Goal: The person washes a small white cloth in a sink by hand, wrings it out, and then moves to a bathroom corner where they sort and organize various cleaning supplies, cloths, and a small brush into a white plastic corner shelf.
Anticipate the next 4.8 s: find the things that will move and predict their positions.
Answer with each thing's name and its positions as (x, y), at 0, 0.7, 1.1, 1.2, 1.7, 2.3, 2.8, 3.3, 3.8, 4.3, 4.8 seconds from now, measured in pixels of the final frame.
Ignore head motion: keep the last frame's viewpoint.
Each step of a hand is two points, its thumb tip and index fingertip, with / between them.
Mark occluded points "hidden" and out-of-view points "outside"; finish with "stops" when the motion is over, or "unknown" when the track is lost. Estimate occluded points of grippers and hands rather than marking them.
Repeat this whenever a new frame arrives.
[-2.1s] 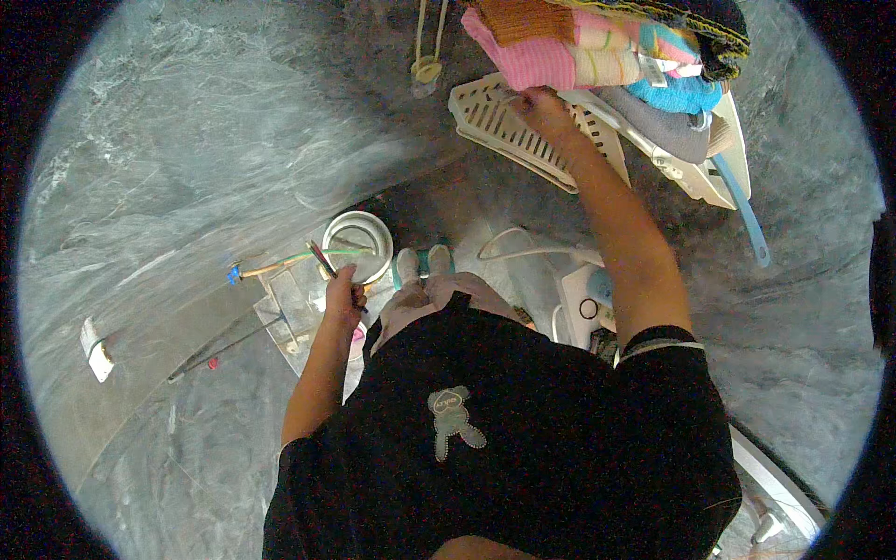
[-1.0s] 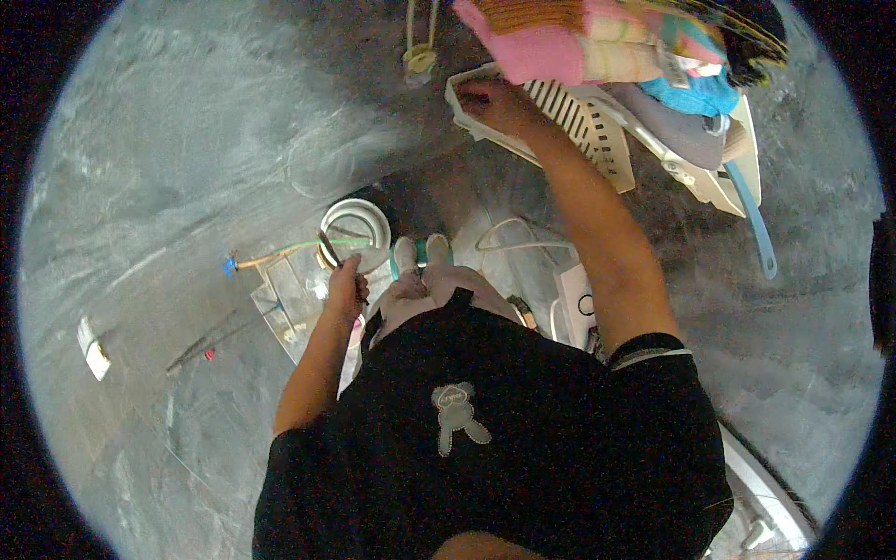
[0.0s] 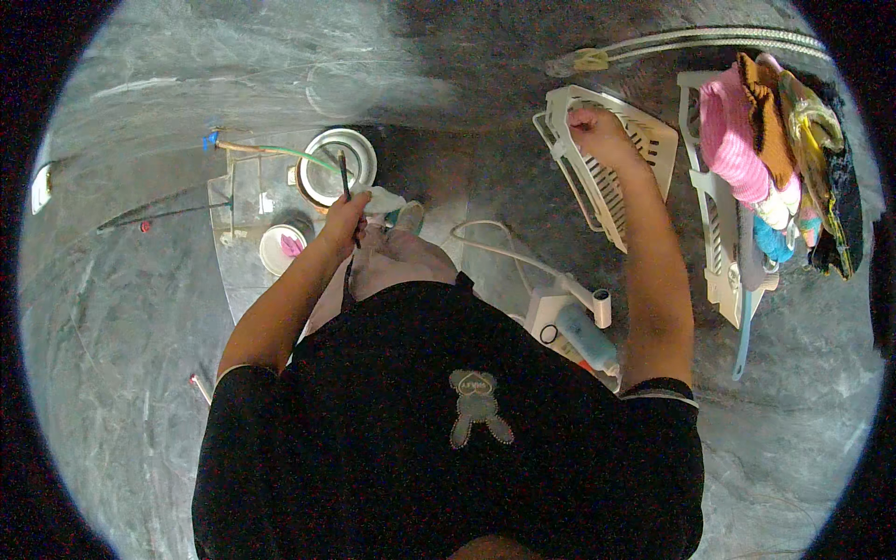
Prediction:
small white cloth: (575, 118) (581, 115) (584, 112) (585, 121) (609, 129) (587, 151) (591, 142) (603, 166) (590, 115) (593, 120) (628, 135)
right hand: (568, 126)/(567, 123) (567, 121)/(570, 128) (572, 120)/(573, 125) (571, 129)/(576, 135) (613, 129)/(617, 123) (581, 156)/(573, 152) (579, 157)/(575, 155) (596, 182)/(594, 179) (599, 123)/(604, 117) (597, 123)/(599, 117) (626, 132)/(632, 129)

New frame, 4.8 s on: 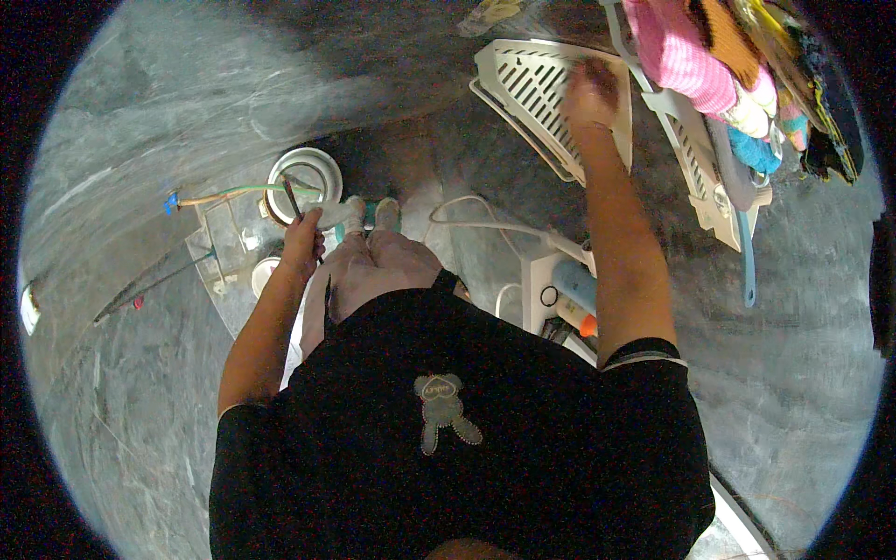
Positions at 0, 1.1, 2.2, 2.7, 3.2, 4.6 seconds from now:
small white cloth: (575, 74) (586, 82) (583, 109) (588, 104) (603, 106) (600, 119)
left hand: (318, 206)/(318, 214) (313, 218)/(311, 226) (319, 210)/(315, 218) (319, 215)/(316, 224) (310, 221)/(305, 228) (318, 214)/(313, 222)
right hand: (572, 72)/(578, 67) (579, 93)/(596, 88) (585, 116)/(592, 104) (593, 121)/(596, 105) (610, 118)/(616, 109) (614, 126)/(618, 121)

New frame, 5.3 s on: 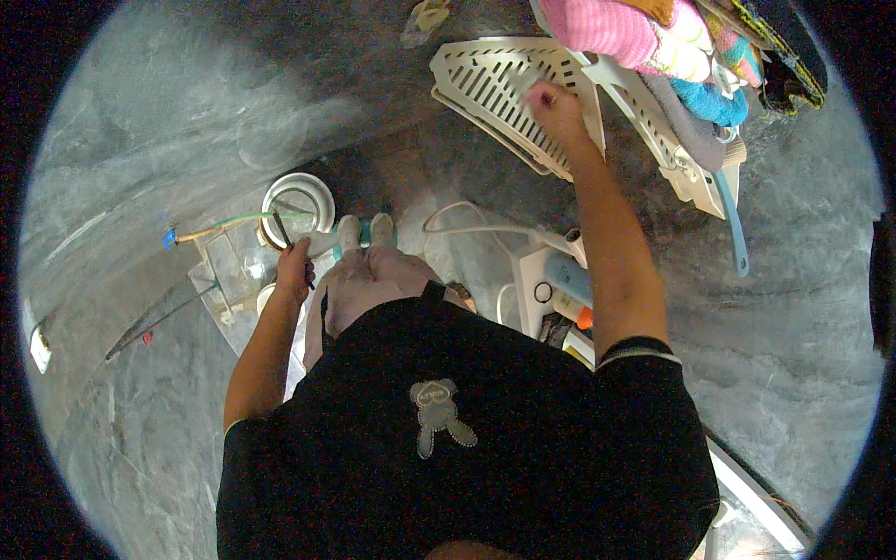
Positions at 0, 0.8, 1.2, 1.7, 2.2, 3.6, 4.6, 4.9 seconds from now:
small white cloth: (528, 83) (540, 89) (543, 94) (552, 133) (562, 144) stops
right hand: (535, 98)/(536, 99) (546, 106)/(545, 97) (559, 104)/(556, 98) (566, 150)/(562, 147) (570, 159)/(571, 155) (570, 169)/(570, 165) (561, 166)/(559, 160) (570, 161)/(569, 155)

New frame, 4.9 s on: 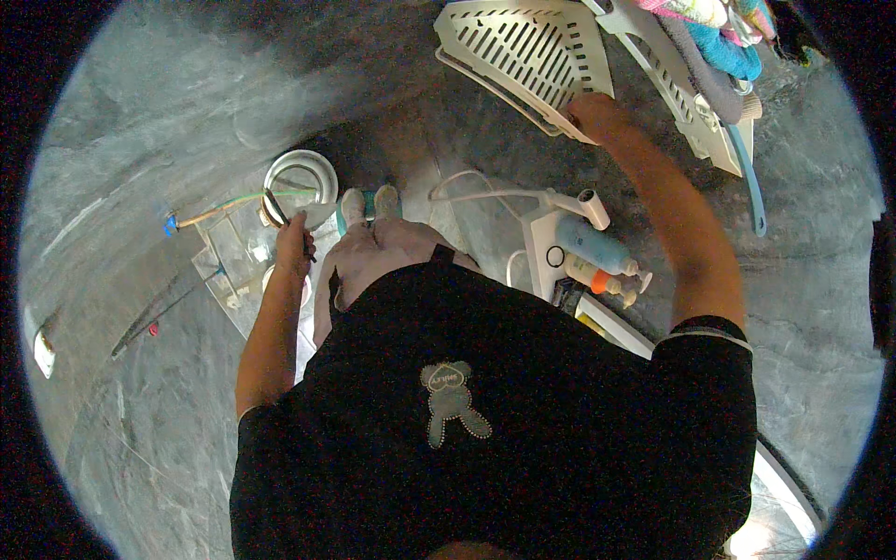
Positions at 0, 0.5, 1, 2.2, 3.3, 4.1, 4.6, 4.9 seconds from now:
small white cloth: (566, 106) (505, 63) (541, 86) (460, 50) (534, 95) (577, 141) (561, 136) (605, 135)
thin dark brush: (279, 210) (290, 212) (280, 217) (273, 197) (260, 237) (257, 196) (254, 190) (263, 184)
left hand: (304, 212)/(302, 221) (314, 215)/(311, 224) (303, 217)/(301, 225) (299, 201)/(295, 208) (280, 233)/(280, 240) (281, 204)/(281, 211) (280, 199)/(277, 209) (288, 193)/(284, 201)
right hand: (578, 122)/(577, 116) (526, 84)/(517, 84) (553, 101)/(546, 104) (474, 51)/(478, 37) (534, 112)/(526, 97) (580, 150)/(585, 143) (564, 138)/(571, 138) (604, 137)/(608, 130)

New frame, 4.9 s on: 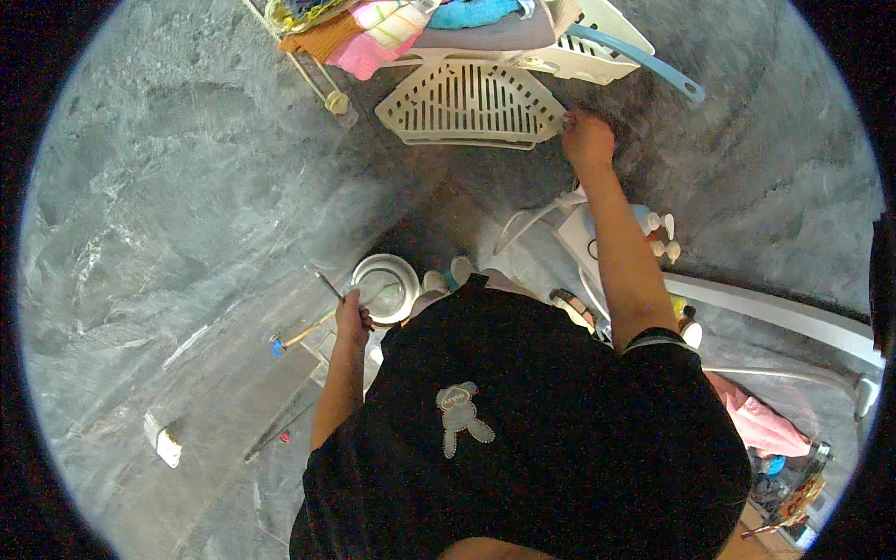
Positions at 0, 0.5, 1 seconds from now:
small white cloth: (567, 120) (529, 103) (516, 99)
thin dark brush: (333, 290) (335, 292) (335, 308)
right hand: (567, 123)/(567, 114) (535, 107)/(538, 103) (518, 93)/(518, 86)

